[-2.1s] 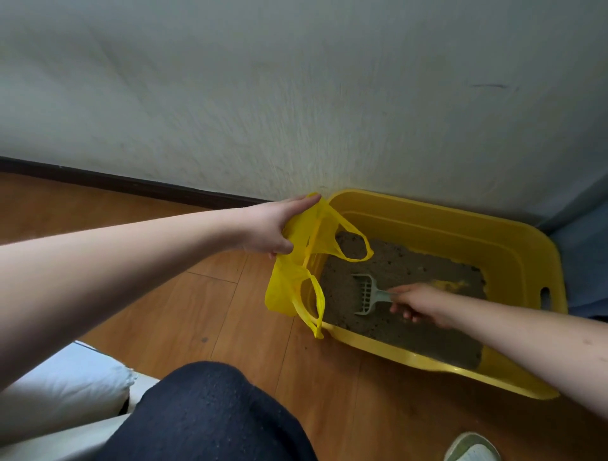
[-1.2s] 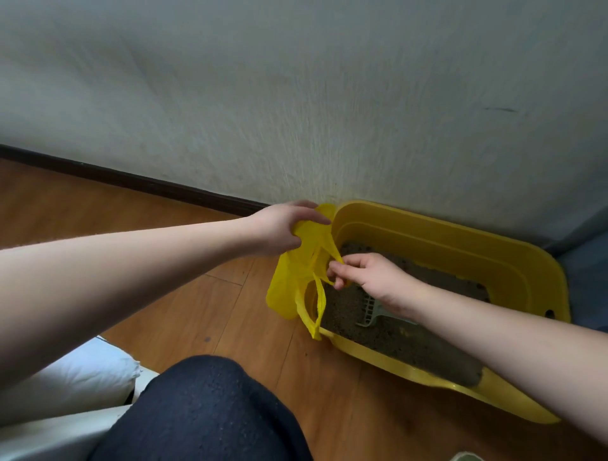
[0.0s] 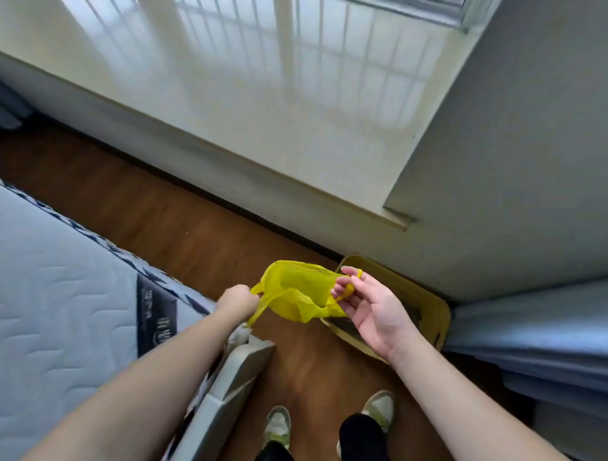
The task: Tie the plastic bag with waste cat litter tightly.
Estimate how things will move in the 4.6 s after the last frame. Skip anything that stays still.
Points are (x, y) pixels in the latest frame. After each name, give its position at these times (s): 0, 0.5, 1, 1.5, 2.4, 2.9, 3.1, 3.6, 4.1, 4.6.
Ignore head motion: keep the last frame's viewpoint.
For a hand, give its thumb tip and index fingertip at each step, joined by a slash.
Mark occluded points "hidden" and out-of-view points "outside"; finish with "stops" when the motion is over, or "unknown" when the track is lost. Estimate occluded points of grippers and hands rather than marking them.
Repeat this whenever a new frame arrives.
yellow plastic bag: (297, 291) (342, 394) hidden hidden hidden hidden hidden hidden hidden hidden
left hand: (254, 295)/(250, 305) (263, 339)/(246, 368) unknown
right hand: (350, 278)/(341, 269) (440, 394)/(430, 375) unknown

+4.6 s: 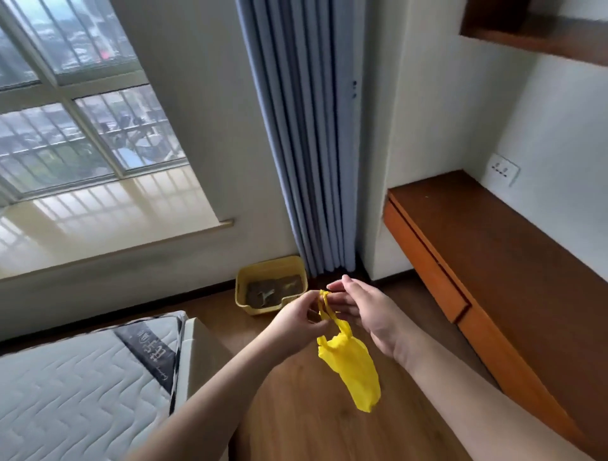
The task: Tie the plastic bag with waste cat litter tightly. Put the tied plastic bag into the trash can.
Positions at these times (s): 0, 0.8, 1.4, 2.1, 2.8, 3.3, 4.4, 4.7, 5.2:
yellow plastic bag: (349, 361) outside outside outside outside outside outside outside hidden
left hand: (331, 323)/(332, 304) outside unknown
right hand: (346, 278)/(327, 290) outside unknown

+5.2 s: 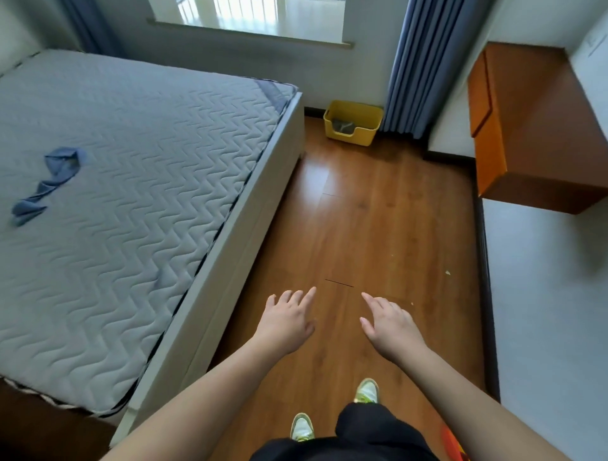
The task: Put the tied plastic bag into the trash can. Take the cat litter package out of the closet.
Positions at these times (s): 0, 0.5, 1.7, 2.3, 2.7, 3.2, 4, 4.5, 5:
left hand: (316, 316)/(313, 284) (320, 270)/(304, 253) outside outside outside outside outside outside outside
right hand: (362, 313)/(365, 288) (358, 261)/(354, 242) outside outside outside outside outside outside outside

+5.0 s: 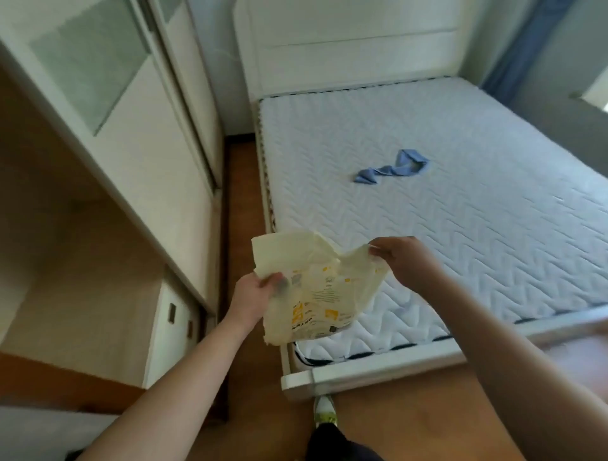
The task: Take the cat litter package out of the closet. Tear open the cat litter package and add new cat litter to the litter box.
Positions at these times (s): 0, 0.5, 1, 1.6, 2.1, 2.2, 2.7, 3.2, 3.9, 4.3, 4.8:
cream cat litter package: (313, 287) (437, 357) outside outside outside outside outside outside outside outside outside
left hand: (281, 273)/(287, 273) (432, 314)/(417, 329) outside outside outside outside outside outside outside outside outside
right hand: (373, 249)/(367, 249) (548, 329)/(539, 319) outside outside outside outside outside outside outside outside outside

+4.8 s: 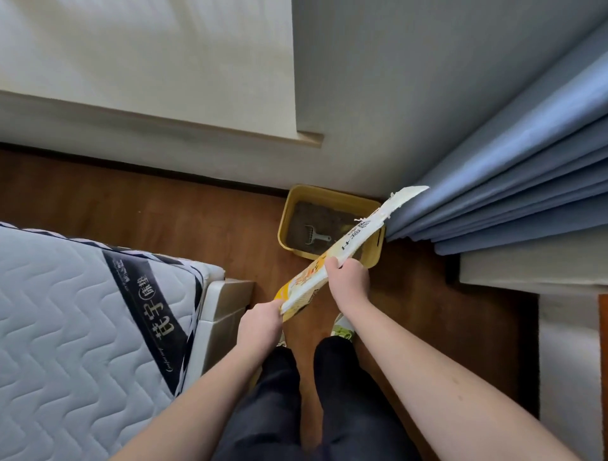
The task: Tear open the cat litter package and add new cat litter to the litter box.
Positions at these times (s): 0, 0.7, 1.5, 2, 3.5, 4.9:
cream cat litter package: (344, 247) (323, 260) (330, 257) (327, 261) (340, 255) (330, 268)
left hand: (277, 312)/(280, 317) (275, 311)/(276, 312) (291, 307)/(291, 302) (305, 296)/(307, 295) (324, 296)/(325, 290) (301, 324)/(303, 320)
right hand: (335, 258)/(336, 275) (303, 279)/(305, 290) (312, 279)/(313, 287) (320, 279)/(318, 280) (336, 272)/(333, 276) (342, 264)/(340, 274)

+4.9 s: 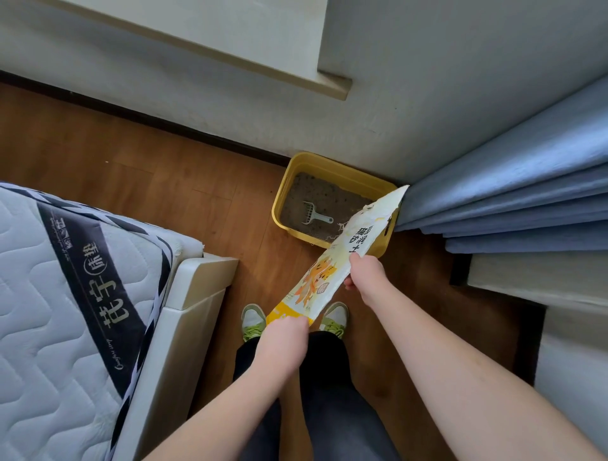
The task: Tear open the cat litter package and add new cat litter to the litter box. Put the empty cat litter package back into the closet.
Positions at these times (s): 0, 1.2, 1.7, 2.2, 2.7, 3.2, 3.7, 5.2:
cream cat litter package: (339, 259) (447, 177) (401, 278) (412, 278) (356, 306) (484, 280) (270, 316) hidden
left hand: (296, 327)/(298, 321) (430, 191)/(412, 207) (395, 263)/(383, 292) (379, 325)/(413, 274) (342, 294)/(357, 243) (501, 54)/(570, 104) unknown
right hand: (354, 255)/(350, 267) (358, 315)/(348, 311) (306, 364)/(299, 331) (500, 178)/(466, 208) (421, 236)/(388, 242) outside outside unknown

